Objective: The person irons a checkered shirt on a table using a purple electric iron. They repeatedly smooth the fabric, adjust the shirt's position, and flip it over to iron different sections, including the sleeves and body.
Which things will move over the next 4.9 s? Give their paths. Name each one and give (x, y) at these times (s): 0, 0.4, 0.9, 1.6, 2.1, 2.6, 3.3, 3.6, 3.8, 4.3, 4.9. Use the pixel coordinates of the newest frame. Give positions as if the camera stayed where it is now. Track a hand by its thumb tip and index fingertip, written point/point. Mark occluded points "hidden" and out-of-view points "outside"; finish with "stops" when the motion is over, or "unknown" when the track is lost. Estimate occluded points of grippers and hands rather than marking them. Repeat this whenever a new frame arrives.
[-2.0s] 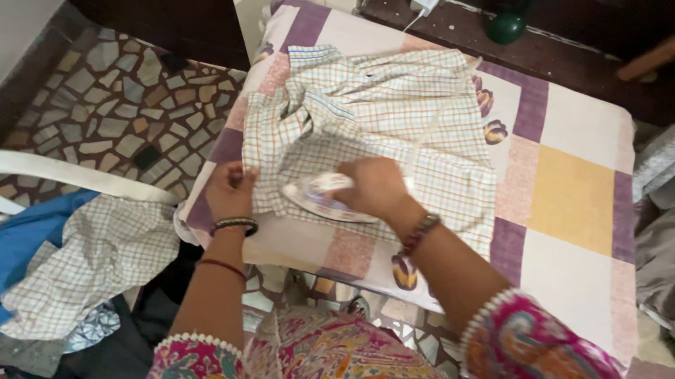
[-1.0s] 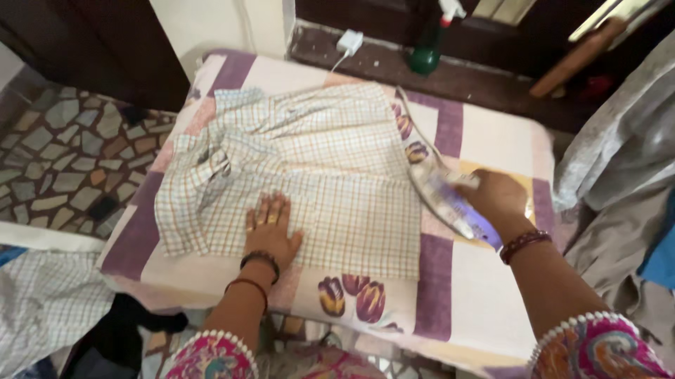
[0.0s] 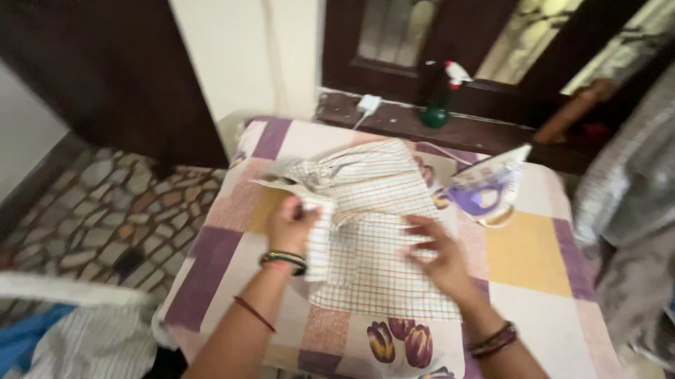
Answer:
white checkered shirt: (364, 226) (432, 240) outside outside (649, 290) stops
white checkered shirt: (90, 342) (90, 342) (90, 342) (90, 342) (90, 342) (90, 342) (90, 342) (90, 342) (90, 338) (45, 344) (114, 163)
left hand: (321, 210)/(312, 204) (474, 237)/(496, 222) (655, 277)/outside outside outside (470, 251)/(461, 231) (142, 369)/(127, 366) outside outside outside (163, 236)/(61, 207)
right hand: (399, 254)/(407, 218) (511, 242)/(516, 210) outside outside outside (491, 221)/(483, 210) (166, 313)/(160, 304) (170, 340)/(157, 333) (184, 325)/(179, 324) (78, 293)/(59, 292) (156, 75)/(145, 22)

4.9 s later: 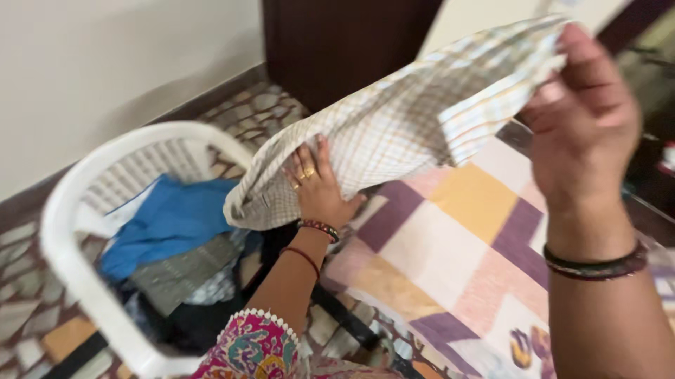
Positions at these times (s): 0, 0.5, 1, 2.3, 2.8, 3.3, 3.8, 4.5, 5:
white checkered shirt: (390, 126) (554, 258) (480, 263) (570, 263) (616, 268) (575, 271) (564, 270) (587, 267) (618, 272)
left hand: (361, 196)/(319, 138) (483, 257)/(482, 250) (470, 220)/(449, 206) outside/(672, 209) (637, 226)/(637, 211) (589, 265)/(587, 240) (612, 247)/(615, 235) (655, 215)/(660, 228) (661, 292)/(665, 230)
right hand: (552, 83)/(572, 37) outside (582, 278)/(582, 265) (666, 248)/outside outside (656, 244)/(626, 238) (627, 265)/(603, 256) (652, 255)/(665, 257) outside

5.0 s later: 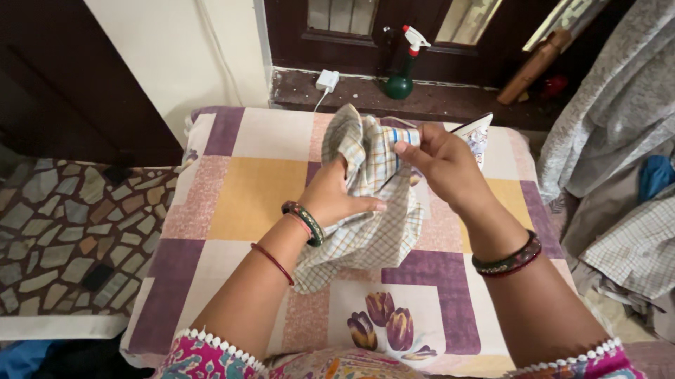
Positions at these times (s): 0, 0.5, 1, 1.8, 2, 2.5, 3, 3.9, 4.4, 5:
white checkered shirt: (367, 195) (384, 194) (368, 211) (369, 219) (366, 222) (365, 183) (358, 162) (433, 132) (322, 199) (344, 237)
left hand: (384, 205)/(365, 144) (411, 216)/(414, 174) (385, 160)/(389, 161) (352, 167)/(383, 163) (354, 155)/(376, 167) (301, 106)/(313, 106) (402, 226)/(414, 176) (348, 2)/outside (302, 85)/(311, 77) (291, 123)/(289, 108)
right hand: (398, 146)/(408, 155) (420, 144)/(424, 145) (399, 194)/(411, 165) (381, 193)/(394, 168) (377, 200)/(382, 181) (470, 116)/(467, 120) (409, 159)/(396, 141) (587, 70)/(585, 60) (363, 277)/(348, 259) (340, 140)/(337, 142)

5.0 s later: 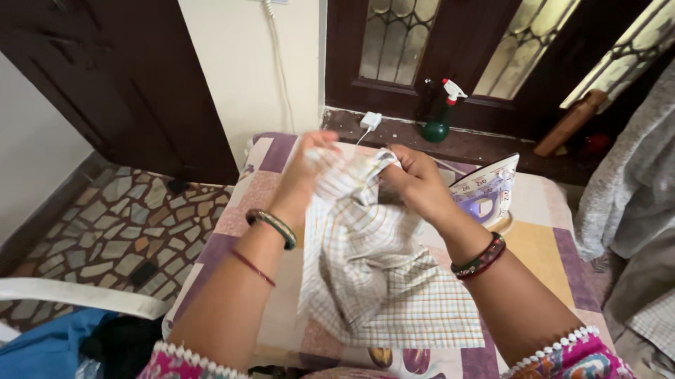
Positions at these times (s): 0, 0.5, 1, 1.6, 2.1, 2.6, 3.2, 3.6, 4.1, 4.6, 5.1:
white checkered shirt: (374, 258) (372, 259) (380, 257) (391, 257) (396, 243) (388, 251) (386, 239) (389, 248) (381, 233) (403, 221) (425, 241)
left hand: (340, 155)/(339, 144) (344, 172)/(350, 172) (346, 198)/(358, 190) (366, 200)/(387, 198) (372, 180)/(385, 171) (388, 205)/(392, 172) (357, 159)/(378, 156) (367, 160)/(391, 153) (335, 139)/(342, 146) (383, 144)/(367, 125) (391, 200)/(383, 164)
right hand: (378, 174)/(375, 175) (365, 219)/(361, 214) (385, 225)/(376, 214) (412, 199)/(396, 201) (425, 208)/(419, 185) (429, 188)/(429, 178) (462, 159)/(473, 155) (412, 202)/(414, 195) (485, 163)/(496, 154) (419, 178)/(411, 165) (435, 181)/(425, 168)

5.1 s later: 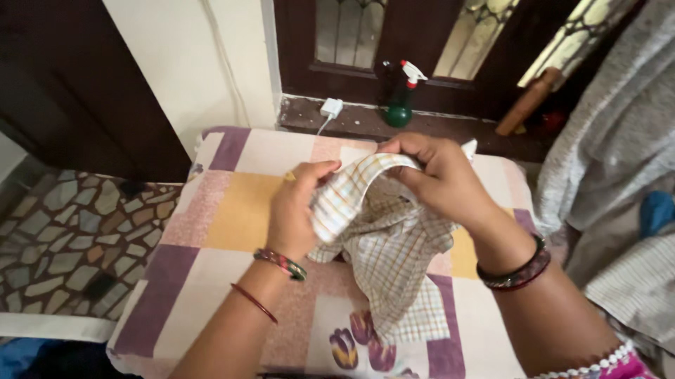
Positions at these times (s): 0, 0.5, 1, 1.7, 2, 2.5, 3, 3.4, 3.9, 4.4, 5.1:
purple and white electric iron: (468, 149) (468, 149) (468, 149) (468, 149) (445, 167) (332, 143) (257, 134) (305, 147) (285, 155) (299, 164) (372, 181)
white checkered shirt: (385, 237) (427, 222) (351, 278) (349, 281) (344, 291) stops
left hand: (348, 197)/(336, 161) (251, 177)/(284, 145) (193, 108)/(192, 95) (283, 236)/(270, 223) (277, 232)/(267, 231) (275, 241)/(257, 232) (267, 242)/(249, 245) (269, 237)/(256, 241) (265, 237)/(251, 246) (265, 239)/(253, 244) (266, 244)/(254, 249)
right hand: (390, 176)/(379, 163) (592, 217)/(595, 209) (532, 145)/(554, 158) (409, 242)/(424, 222) (448, 210)/(463, 207) (365, 211)/(374, 192) (277, 204)/(295, 192) (359, 214)/(365, 198) (300, 214)/(314, 201) (329, 218)/(336, 202) (397, 221)/(400, 199)

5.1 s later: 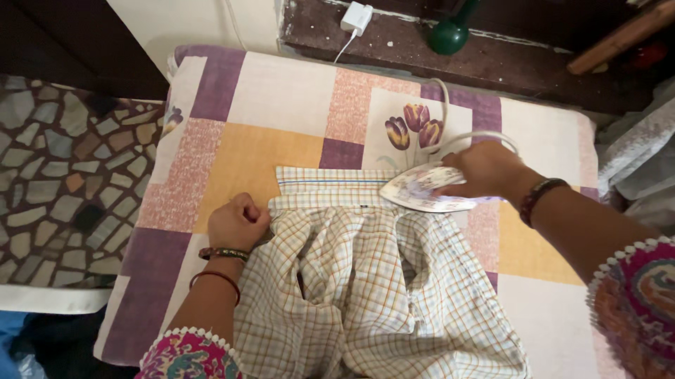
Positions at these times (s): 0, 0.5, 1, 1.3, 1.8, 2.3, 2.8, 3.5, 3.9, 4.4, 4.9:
purple and white electric iron: (437, 187) (337, 194) (570, 103) (538, 132) (533, 130) (533, 130) (533, 130) (533, 130) (533, 130) (533, 130) (476, 133)
white checkered shirt: (364, 279) (364, 279) (364, 279) (364, 279) (367, 260) (345, 294) outside (271, 325) (307, 248) (295, 228) (295, 228)
left hand: (265, 209)/(251, 216) (217, 170)/(230, 172) (350, 189)/(329, 153) (352, 189)/(331, 155) (369, 221)/(376, 207) (339, 181)/(357, 180) (90, 199)/(196, 165) (286, 154)/(279, 155) (324, 138)/(316, 128) (348, 171)/(311, 144) (362, 251)/(368, 240)
right hand: (437, 199)/(441, 166) (322, 196)/(337, 172) (555, 123)/(557, 119) (512, 159)/(518, 149) (420, 203)/(437, 197) (315, 353)/(321, 332) (356, 347)/(366, 316) (481, 256)/(484, 229) (443, 203)/(461, 194) (468, 202)/(506, 191) (490, 158)/(507, 142)

